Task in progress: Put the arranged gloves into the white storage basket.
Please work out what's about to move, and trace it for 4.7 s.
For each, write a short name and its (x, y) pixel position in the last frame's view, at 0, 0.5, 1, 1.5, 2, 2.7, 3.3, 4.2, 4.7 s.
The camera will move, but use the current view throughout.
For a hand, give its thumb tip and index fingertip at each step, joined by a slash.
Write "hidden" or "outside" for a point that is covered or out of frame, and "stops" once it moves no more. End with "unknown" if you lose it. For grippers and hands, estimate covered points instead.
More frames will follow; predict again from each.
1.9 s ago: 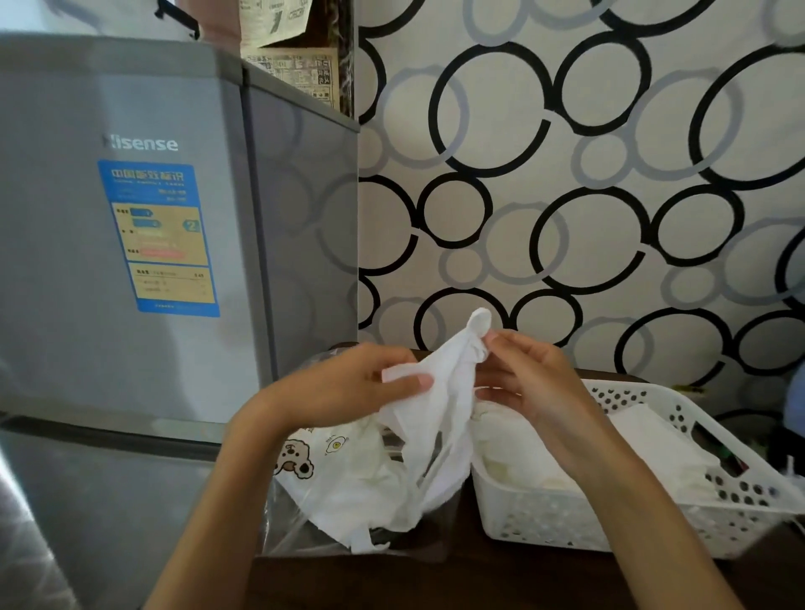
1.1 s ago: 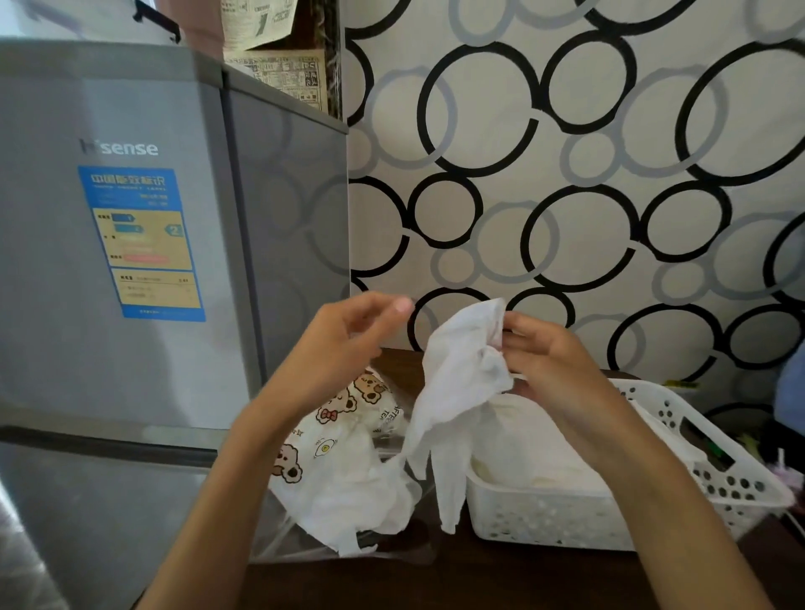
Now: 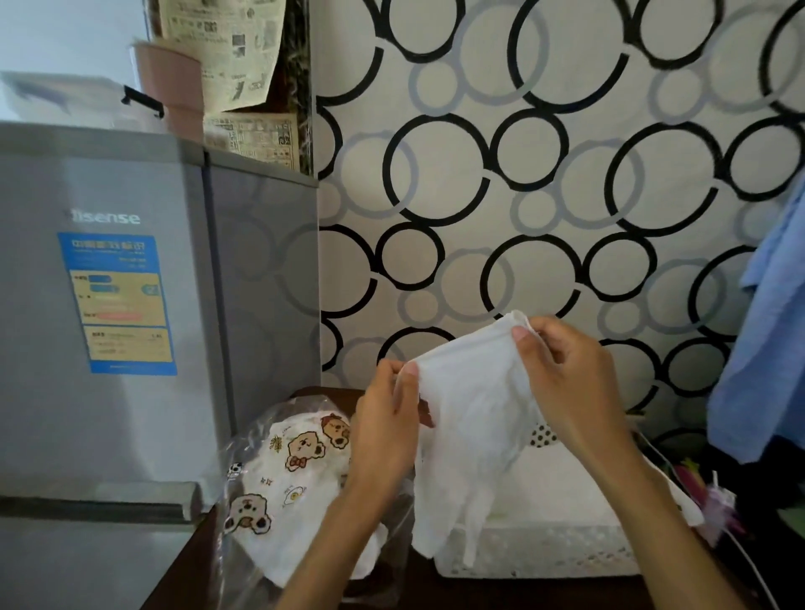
white glove: (472, 415) (496, 403) (533, 463) (537, 470) (559, 469) (516, 487) stops
white glove: hidden hidden hidden hidden hidden (313, 541) (313, 541) (376, 456) (470, 442)
left hand: (411, 358)/(421, 375) (427, 323)/(424, 339) (500, 393)/(480, 388) (455, 450)/(447, 450) (495, 465)/(485, 401) (420, 489)/(407, 407) (309, 493)/(313, 495) (347, 374)/(365, 388) (381, 395)/(386, 397)
right hand: (519, 323)/(511, 343) (527, 365)/(512, 366) (585, 423)/(585, 419) (593, 457)/(587, 433) (591, 441)/(588, 405) (557, 476)/(539, 450) (341, 550)/(302, 519) (405, 402)/(380, 405) (454, 383)/(452, 394)

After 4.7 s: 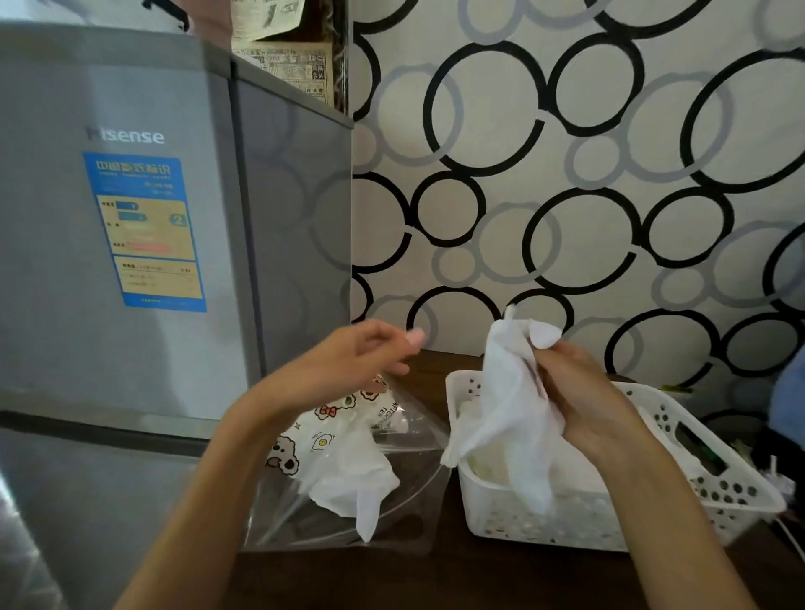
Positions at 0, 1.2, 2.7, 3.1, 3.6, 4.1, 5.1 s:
white glove: (513, 402) (466, 382) (561, 368) (539, 349) (554, 442) (595, 445) (597, 448)
left hand: (424, 341)/(426, 346) (435, 349)/(432, 317) (485, 311)/(499, 348) (446, 251)/(457, 296) (515, 377)/(502, 380) (568, 432)/(551, 384) (343, 454)/(347, 427)
right hand: (503, 335)/(501, 346) (467, 324)/(460, 307) (642, 294)/(620, 316) (608, 289)/(595, 315) (622, 392)/(637, 399) (647, 377)/(673, 353) (431, 445)/(419, 431)

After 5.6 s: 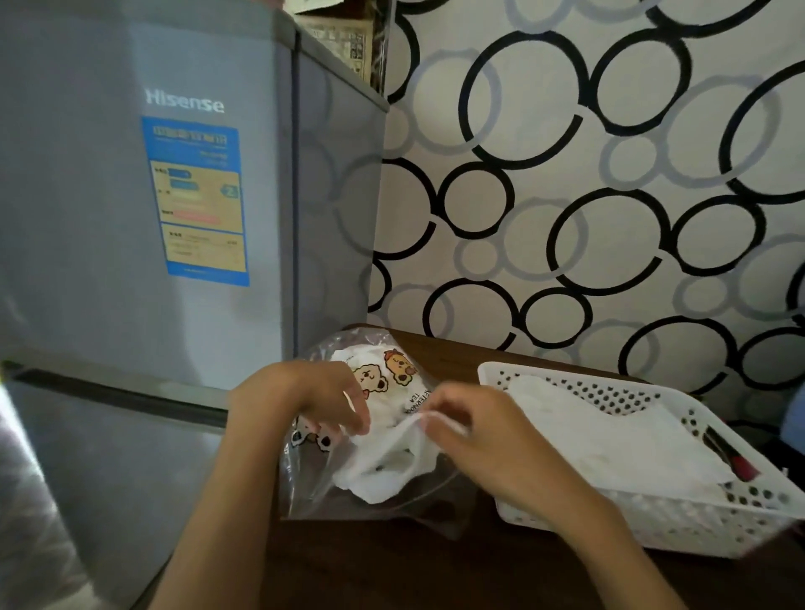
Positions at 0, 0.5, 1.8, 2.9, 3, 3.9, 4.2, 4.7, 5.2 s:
white glove: (384, 455) (466, 409) (535, 407) (593, 350) (572, 386) (603, 448) (602, 442) (610, 445) (610, 445)
left hand: (363, 424)/(373, 426) (455, 412)/(442, 406) (508, 332)/(511, 352) (514, 240)/(510, 262) (528, 290)/(516, 317) (583, 478)/(567, 397) (578, 410)/(572, 373) (387, 386)/(381, 394) (354, 329)/(346, 325)
right hand: (412, 415)/(402, 412) (518, 324)/(510, 328) (576, 318)/(559, 326) (685, 290)/(659, 302) (657, 333)/(644, 347) (630, 479)/(631, 418) (644, 454)/(644, 405) (437, 454)/(413, 442) (404, 387)/(401, 425)

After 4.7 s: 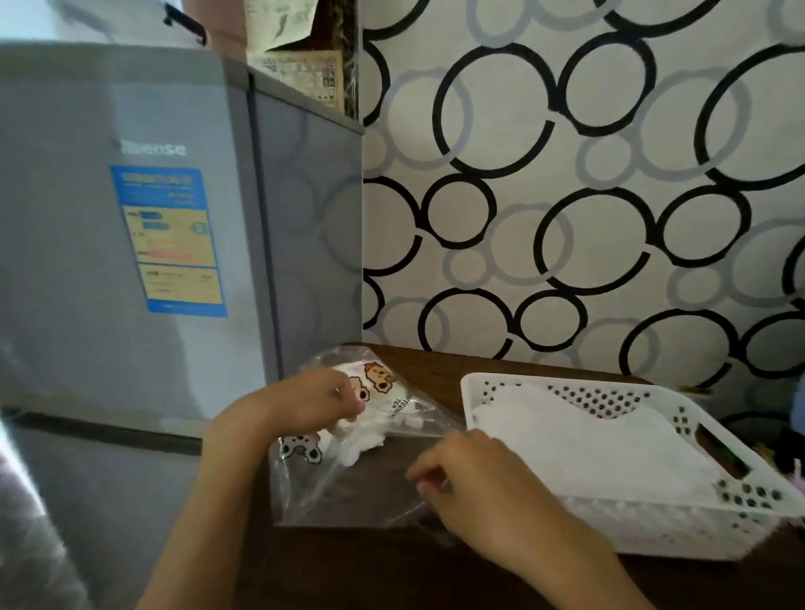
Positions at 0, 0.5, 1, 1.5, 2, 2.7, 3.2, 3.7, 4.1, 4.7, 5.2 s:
clear plastic bag with bear prints: (358, 440) (345, 450) (322, 439) (330, 465) (321, 521) (335, 505) (349, 455) (346, 452) (351, 449) (362, 455) (341, 463)
bunch of white gloves: (358, 415) (350, 419) (337, 337) (321, 423) (332, 477) (355, 510) (360, 477) (380, 486) (376, 485) (382, 464) (380, 491)
left hand: (364, 406)/(360, 415) (332, 351)/(326, 347) (286, 298)/(288, 303) (238, 342)/(246, 372) (292, 359)/(291, 406) (318, 527)/(358, 443) (320, 451)/(361, 419) (337, 443)/(369, 454) (375, 473)/(376, 436) (342, 392)/(384, 399) (407, 457)/(422, 403)
right hand: (412, 473)/(389, 461) (374, 407)/(381, 444) (398, 480)/(386, 469) (395, 498)/(366, 462) (364, 488)/(357, 469) (362, 590)/(365, 583) (362, 534)/(378, 529) (430, 495)/(435, 490) (392, 464)/(389, 464) (412, 478)/(414, 437) (408, 420)/(417, 426)

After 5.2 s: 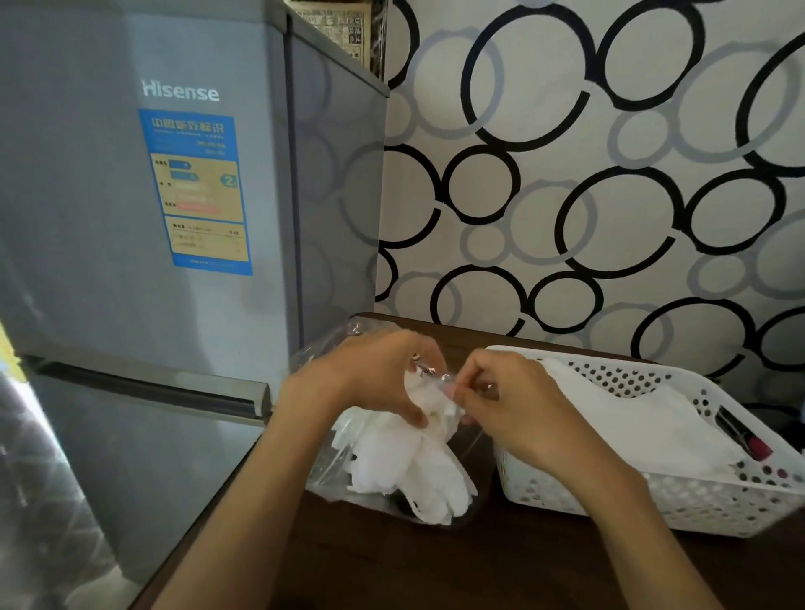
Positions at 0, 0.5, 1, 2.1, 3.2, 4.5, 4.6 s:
clear plastic bag with bear prints: (371, 421) (371, 439) (368, 406) (350, 427) (339, 424) stops
bunch of white gloves: (402, 453) (405, 458) (391, 430) (377, 460) (384, 468) (388, 435) (393, 428)
left hand: (433, 421)/(448, 371) (435, 398)/(446, 380) (383, 371)/(404, 373) (384, 409)/(394, 406) (342, 405)/(354, 409) (371, 388)/(350, 404) (371, 374)/(358, 398)
right hand: (439, 385)/(448, 391) (439, 368)/(440, 373) (449, 433)/(447, 410) (413, 452)/(422, 456) (432, 495)/(411, 491) (428, 505)/(466, 513) (411, 518)/(450, 535)

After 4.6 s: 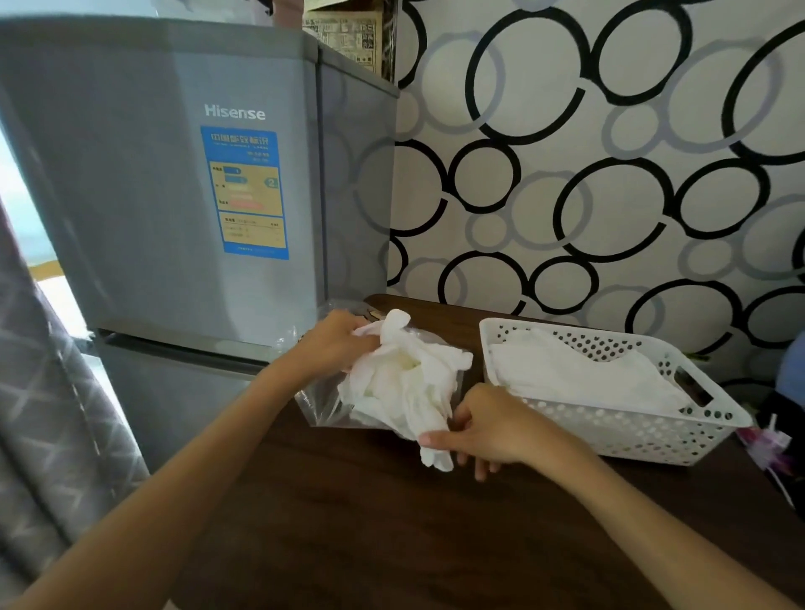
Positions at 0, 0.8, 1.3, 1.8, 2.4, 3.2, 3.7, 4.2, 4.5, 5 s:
white glove: hidden (429, 362) (434, 368) (436, 402) (444, 323) (546, 331) (551, 318) (566, 312) (614, 326) (623, 342)
clear plastic bag with bear prints: (365, 371) (350, 380) (343, 380) (347, 374) (352, 375) (361, 362) stops
bunch of white gloves: (405, 384) (390, 401) (392, 401) (391, 399) (390, 406) (435, 388) stops
left hand: (387, 336)/(377, 355) (394, 360)/(405, 356) (381, 368)/(404, 348) (399, 403)/(411, 382) (409, 393)/(416, 383) (516, 307)/(508, 320) (547, 266)/(538, 290) (570, 281)/(560, 257) (584, 283)/(606, 318) (609, 321)/(615, 325)
right hand: (418, 437)/(448, 453) (446, 353)/(445, 350) (427, 370)/(438, 356) (451, 395)/(457, 388) (478, 260)/(462, 271) (579, 288)/(564, 280) (594, 300)/(621, 257) (594, 278)/(583, 277) (624, 268)/(596, 270) (654, 268)/(648, 275)

